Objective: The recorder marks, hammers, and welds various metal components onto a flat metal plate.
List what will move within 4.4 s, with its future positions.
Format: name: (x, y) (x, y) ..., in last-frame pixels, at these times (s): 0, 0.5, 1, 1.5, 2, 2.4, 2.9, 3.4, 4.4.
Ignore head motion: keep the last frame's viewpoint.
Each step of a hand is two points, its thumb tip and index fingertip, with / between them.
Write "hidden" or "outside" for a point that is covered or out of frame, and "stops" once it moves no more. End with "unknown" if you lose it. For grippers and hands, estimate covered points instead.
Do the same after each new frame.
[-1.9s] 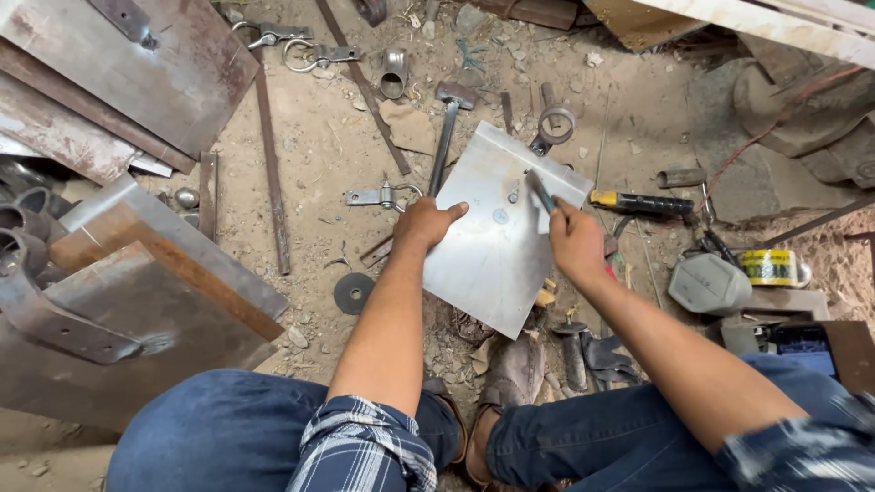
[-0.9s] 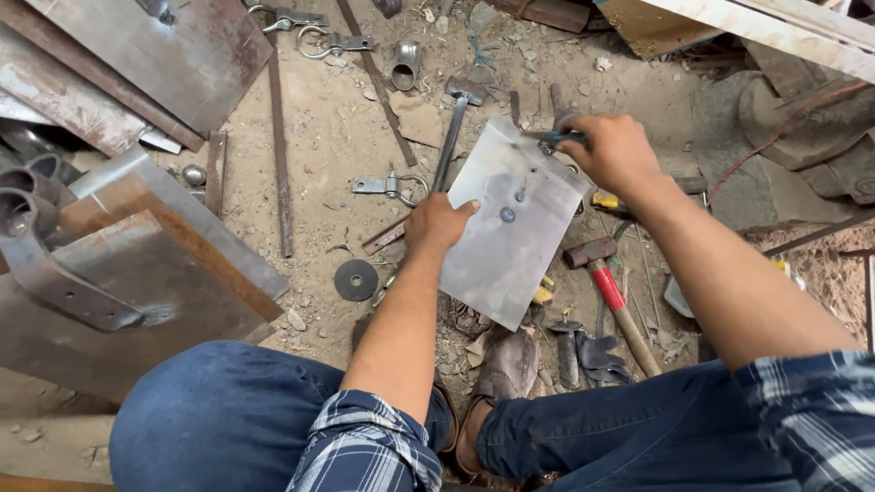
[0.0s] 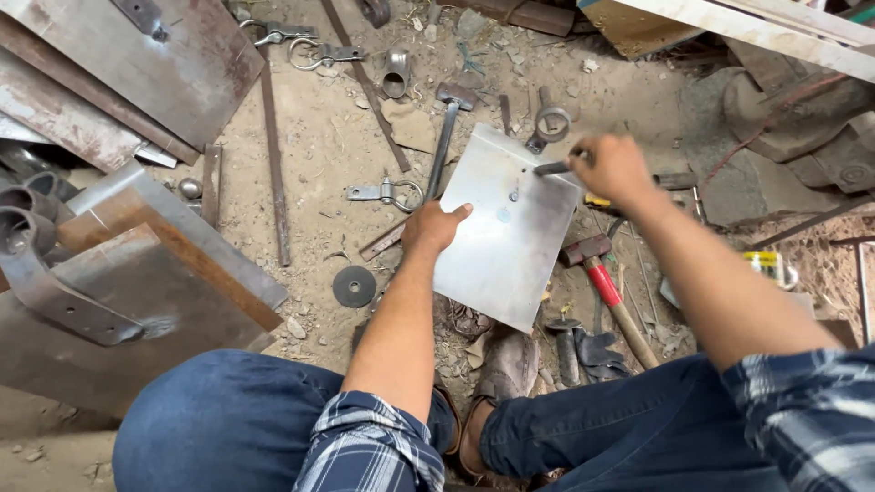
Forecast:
blue-handled chipping hammer: (555, 168) (517, 202) (573, 196) (552, 291) (556, 303) stops
yellow and black electrode holder: (602, 201) (602, 201) (602, 201) (602, 201) (602, 201) (602, 201) (602, 201) (602, 201) (633, 205)
right hand: (563, 167)/(568, 159) (538, 222)/(519, 203) (595, 203)/(604, 181) (557, 279)/(561, 266) (572, 193)/(570, 180) (570, 184)/(565, 177) (524, 145)/(522, 136) (512, 168)/(509, 161) (613, 210)/(620, 197)

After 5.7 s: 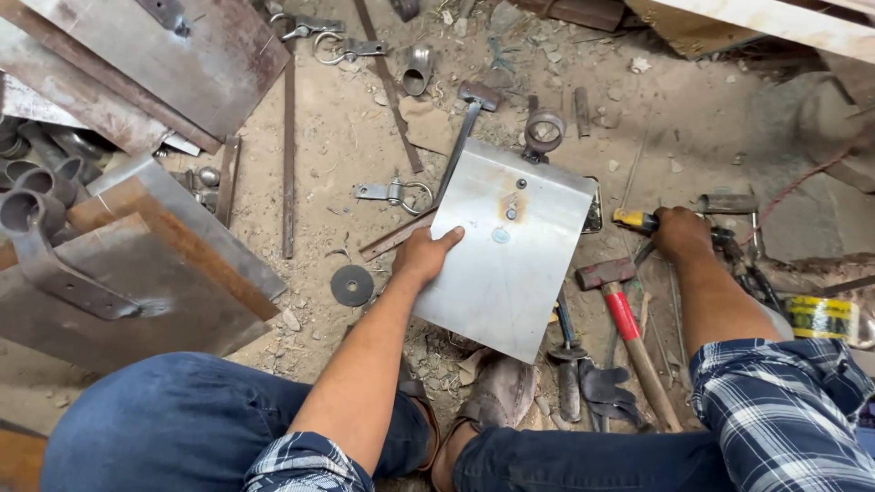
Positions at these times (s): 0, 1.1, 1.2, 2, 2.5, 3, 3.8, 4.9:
yellow and black electrode holder: (651, 223) (736, 276) (714, 283) (677, 296) (677, 300) stops
right hand: (657, 234)/(659, 220) (683, 330)/(721, 315) (654, 340)/(689, 320) (624, 340)/(661, 315) (626, 344)/(664, 318) (627, 344)/(663, 322) (628, 346)/(664, 322) (630, 348)/(671, 323)

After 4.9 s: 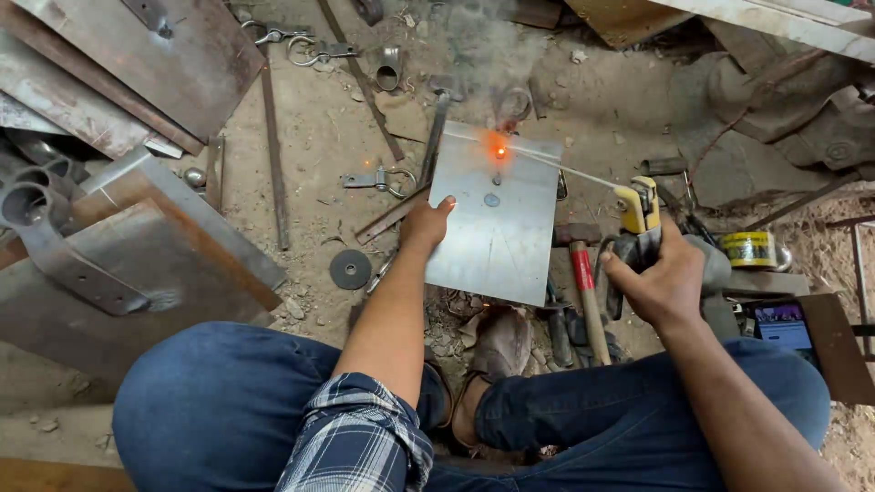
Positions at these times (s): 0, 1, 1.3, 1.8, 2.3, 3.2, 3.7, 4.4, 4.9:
yellow and black electrode holder: (640, 234) (603, 259) (644, 238) (641, 234) (647, 231) (639, 234) (645, 233) (641, 234) (671, 224)
right hand: (608, 254)/(637, 229) (590, 274)/(615, 237) (611, 258)/(638, 225) (608, 254)/(630, 236) (611, 253)/(638, 229) (608, 256)/(634, 234) (611, 255)/(637, 238) (607, 255)/(632, 238) (641, 236)/(645, 240)

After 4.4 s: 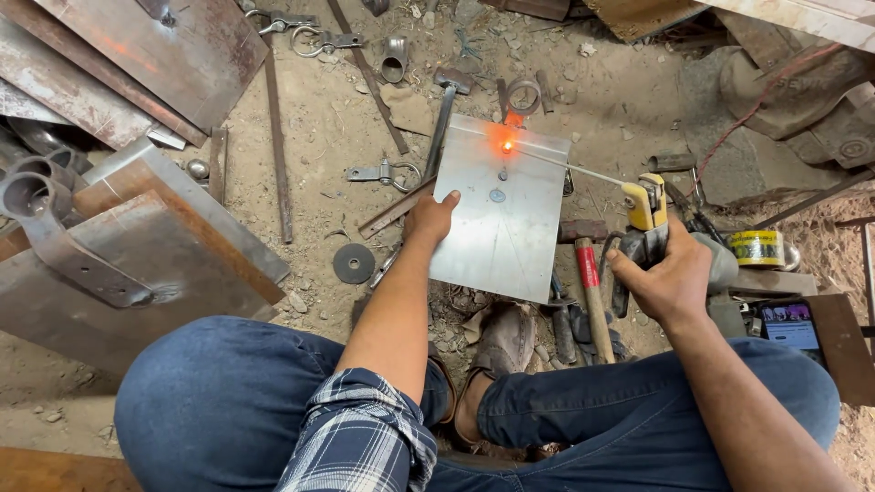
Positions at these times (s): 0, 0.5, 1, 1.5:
yellow and black electrode holder: (647, 230) (678, 220) (603, 265) (611, 265)
right hand: (612, 251)/(637, 234) (647, 232)/(651, 236) (599, 274)/(620, 240) (602, 285)/(620, 248)

